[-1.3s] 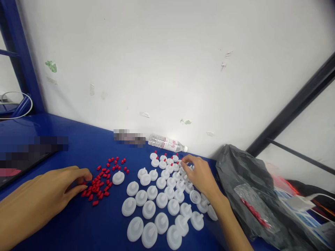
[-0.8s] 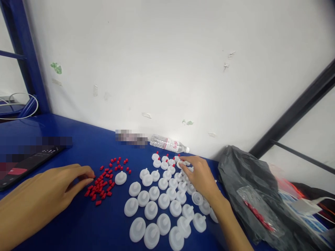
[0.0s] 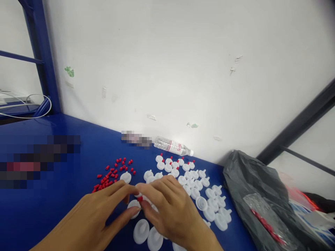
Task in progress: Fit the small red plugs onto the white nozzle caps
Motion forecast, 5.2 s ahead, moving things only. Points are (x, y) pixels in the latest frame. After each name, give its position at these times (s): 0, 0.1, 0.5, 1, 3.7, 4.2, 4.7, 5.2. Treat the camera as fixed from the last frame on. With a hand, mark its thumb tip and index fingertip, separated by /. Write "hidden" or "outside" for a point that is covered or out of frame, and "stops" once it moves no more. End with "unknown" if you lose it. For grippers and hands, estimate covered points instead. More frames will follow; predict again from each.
white nozzle cap: (149, 202) (147, 205) (144, 199) (203, 157) hidden hidden hidden hidden
small red plug: (140, 199) (137, 203) (130, 198) hidden hidden hidden hidden hidden
white nozzle cap: hidden hidden hidden hidden (177, 170) (149, 193) (132, 205) (187, 162)
left hand: (136, 204)/(134, 200) (138, 203)/(135, 206) (133, 200)/(135, 199) (102, 166)/(101, 173) (100, 174)/(102, 174) (126, 202)/(132, 184) (120, 198)/(126, 208) (99, 173)/(101, 178)
right hand: (146, 198)/(137, 188) (145, 200)/(132, 194) (135, 208)/(134, 189) (200, 157)/(199, 154) (177, 170)/(174, 172) (148, 193)/(140, 181) (144, 206)/(130, 198) (184, 160)/(184, 160)

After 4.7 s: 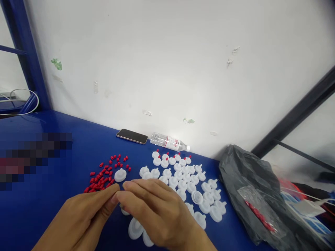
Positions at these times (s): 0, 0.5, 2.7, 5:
white nozzle cap: (126, 202) (183, 157) hidden hidden
left hand: (113, 195)/(120, 205) (91, 170)/(94, 176) (93, 164)/(92, 171) unknown
right hand: (137, 202)/(122, 195) (180, 155)/(180, 155) (190, 154)/(188, 149) (190, 156)/(188, 156)

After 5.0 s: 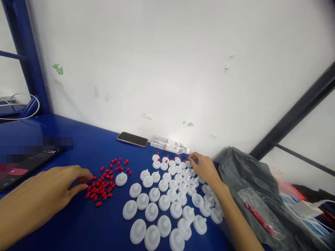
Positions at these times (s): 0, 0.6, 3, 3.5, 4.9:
white nozzle cap: hidden hidden (191, 155) (185, 162) hidden
right hand: (190, 159)/(188, 159) (186, 158)/(186, 160) (188, 153)/(188, 152) (186, 159)/(184, 161) (150, 185)/(138, 184)

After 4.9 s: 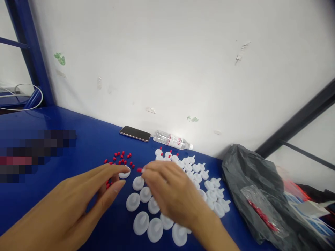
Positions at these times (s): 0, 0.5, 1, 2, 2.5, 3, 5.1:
white nozzle cap: (147, 173) (135, 196) (193, 155) hidden hidden hidden hidden
left hand: (119, 184)/(123, 174) (118, 199)/(128, 198) (96, 160)/(100, 159) (97, 166)/(101, 168) (99, 164)/(102, 168) (102, 160)/(105, 161) (95, 158)/(95, 157)
right hand: (154, 179)/(142, 178) (139, 195)/(130, 177) (192, 149)/(192, 150) (181, 153)/(176, 154) (178, 155)/(172, 157) (173, 160)/(167, 153) (182, 152)/(180, 153)

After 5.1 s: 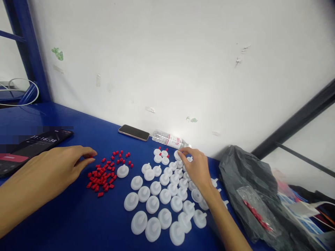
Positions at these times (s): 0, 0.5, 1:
left hand: (92, 157)/(93, 156) (90, 161)/(96, 164) (98, 161)/(99, 166)
right hand: (180, 152)/(179, 153) (177, 153)/(173, 151) (170, 158)/(166, 155)

